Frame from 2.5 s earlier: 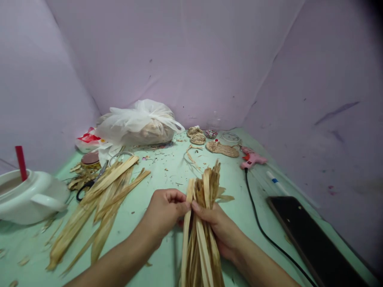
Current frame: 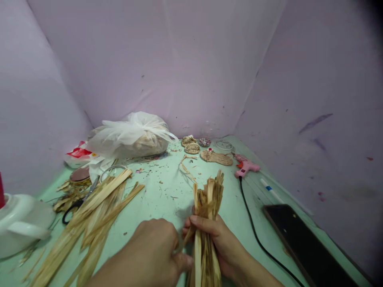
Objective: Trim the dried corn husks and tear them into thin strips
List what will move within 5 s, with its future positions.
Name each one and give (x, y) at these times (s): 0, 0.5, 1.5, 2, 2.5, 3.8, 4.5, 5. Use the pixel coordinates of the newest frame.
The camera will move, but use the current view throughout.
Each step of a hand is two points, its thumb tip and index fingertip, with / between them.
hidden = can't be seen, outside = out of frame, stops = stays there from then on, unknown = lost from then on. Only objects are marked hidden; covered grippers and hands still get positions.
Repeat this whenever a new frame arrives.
tapered tan corn husk: (115, 212) (115, 212) (115, 212) (121, 205) (180, 234) (183, 239) (185, 237) (187, 236)
left hand: (184, 250)/(171, 261) (99, 186)/(99, 190) (117, 191)/(116, 195) (120, 203)/(120, 203) (189, 223)/(181, 227) (187, 221)/(182, 222) (189, 219)/(183, 222) (191, 220)/(186, 229)
right hand: (190, 218)/(189, 221) (185, 227)/(191, 228) (185, 225)/(195, 238) (185, 226)/(195, 236) (190, 214)/(194, 216) (187, 224)/(191, 224) (189, 220)/(193, 219) (187, 224)/(187, 219)

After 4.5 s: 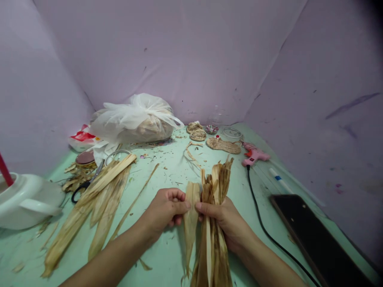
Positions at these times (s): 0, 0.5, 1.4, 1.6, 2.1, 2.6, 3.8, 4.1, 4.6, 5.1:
tapered tan corn husk: (191, 221) (193, 220) (165, 191) (142, 185) (194, 231) hidden hidden hidden hidden hidden
thin corn husk strip: (135, 201) (135, 201) (135, 201) (135, 201) (135, 201) (180, 206) hidden hidden hidden hidden
wide pale corn husk: (107, 178) (107, 178) (107, 178) (107, 178) (107, 178) (107, 178) (121, 176) (191, 222) (190, 224) (183, 221)
left hand: (195, 205)/(188, 206) (198, 206)/(192, 213) (172, 177)/(167, 184) (162, 170)/(162, 175) (190, 211)/(186, 221) (170, 218)/(168, 226) (140, 170)/(136, 176) (200, 208)/(196, 220) (196, 199)/(192, 204) (194, 196)/(191, 197)

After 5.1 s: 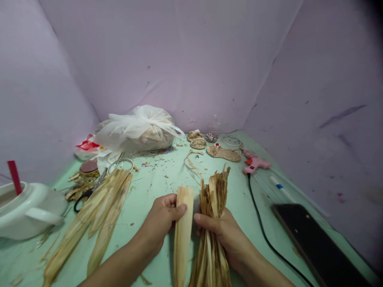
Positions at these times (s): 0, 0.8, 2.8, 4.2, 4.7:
wide pale corn husk: (183, 231) (186, 237) (169, 229) (71, 188) (178, 233)
left hand: (194, 205)/(191, 206) (198, 219)/(198, 211) (181, 209)/(177, 210) (101, 166)/(110, 165) (203, 232)/(200, 210)
right hand: (194, 216)/(198, 212) (194, 218)/(192, 205) (200, 216)/(199, 206) (203, 214)/(209, 214) (195, 219)/(187, 205)

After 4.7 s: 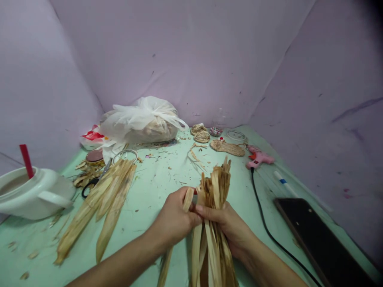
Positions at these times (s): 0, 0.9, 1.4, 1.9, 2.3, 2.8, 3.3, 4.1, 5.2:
wide pale corn husk: (181, 219) (193, 229) (192, 227) (189, 226) (189, 229) (190, 232) (191, 230) (125, 199) (200, 205)
left hand: (206, 220)/(203, 199) (202, 206)/(197, 209) (200, 207)/(192, 201) (199, 203)/(194, 199) (203, 208)/(199, 206) (204, 212)/(199, 208) (200, 208)/(194, 202) (158, 172)/(157, 173) (197, 217)/(203, 217)
right hand: (199, 207)/(190, 194) (196, 207)/(198, 204) (199, 205)/(198, 196) (199, 203)/(199, 196) (197, 206)/(196, 195) (196, 208)/(196, 200) (197, 209)/(197, 204) (205, 199)/(208, 195) (202, 200)/(200, 198)

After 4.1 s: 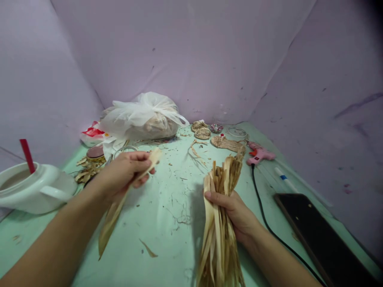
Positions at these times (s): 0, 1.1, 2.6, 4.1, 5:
bundle of corn husk strips: (220, 220) (215, 223) (229, 200) (274, 188) (247, 193)
wide pale corn husk: (126, 194) (200, 199) hidden hidden hidden
small corn husk scraps: (149, 250) (149, 250) (149, 250) (163, 250) (132, 262)
left hand: (158, 168)/(157, 168) (197, 212)/(203, 211) (183, 201)/(186, 209) outside/(231, 282) (104, 192)/(97, 195)
right hand: (205, 193)/(208, 190) (202, 194)/(201, 193) (221, 180)/(228, 178) (267, 166)/(275, 161) (238, 173)/(245, 170)

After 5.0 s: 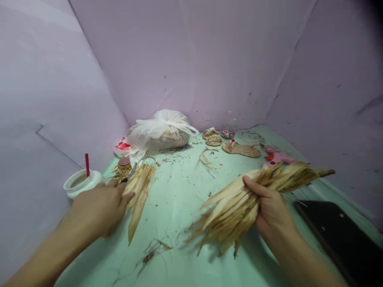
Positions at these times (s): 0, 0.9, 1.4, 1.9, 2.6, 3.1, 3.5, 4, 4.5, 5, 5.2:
bundle of corn husk strips: (253, 195) (221, 211) (225, 214) (247, 210) (226, 219) (224, 218) (221, 222) (227, 214) (224, 212) (222, 217) (220, 217)
long mottled corn husk: (138, 205) (176, 205) (200, 220) (233, 215) (208, 226) (205, 223) (203, 227) (174, 181) (203, 214) (208, 222) (207, 222)
narrow brown corn husk piece: hidden hidden hidden (217, 225) (189, 221) (185, 218) (187, 223) (161, 189) (182, 212) (186, 219) (187, 219)
left hand: (133, 190)/(128, 193) (181, 181)/(173, 189) (206, 206)/(200, 219) (205, 197)/(207, 207) (209, 196)/(203, 200) (211, 202)/(202, 202) (211, 205)/(209, 206) (178, 175)/(172, 177) (207, 196)/(203, 199) (210, 203)/(203, 206) (212, 203)/(204, 206)
right hand: (242, 176)/(250, 174) (209, 197)/(210, 195) (208, 195)/(215, 199) (230, 186)/(238, 196) (211, 197)/(208, 192) (206, 200)/(204, 191) (206, 204)/(207, 196) (214, 196)/(220, 194) (211, 193)/(212, 191) (206, 201)/(208, 195) (206, 200)/(206, 195)

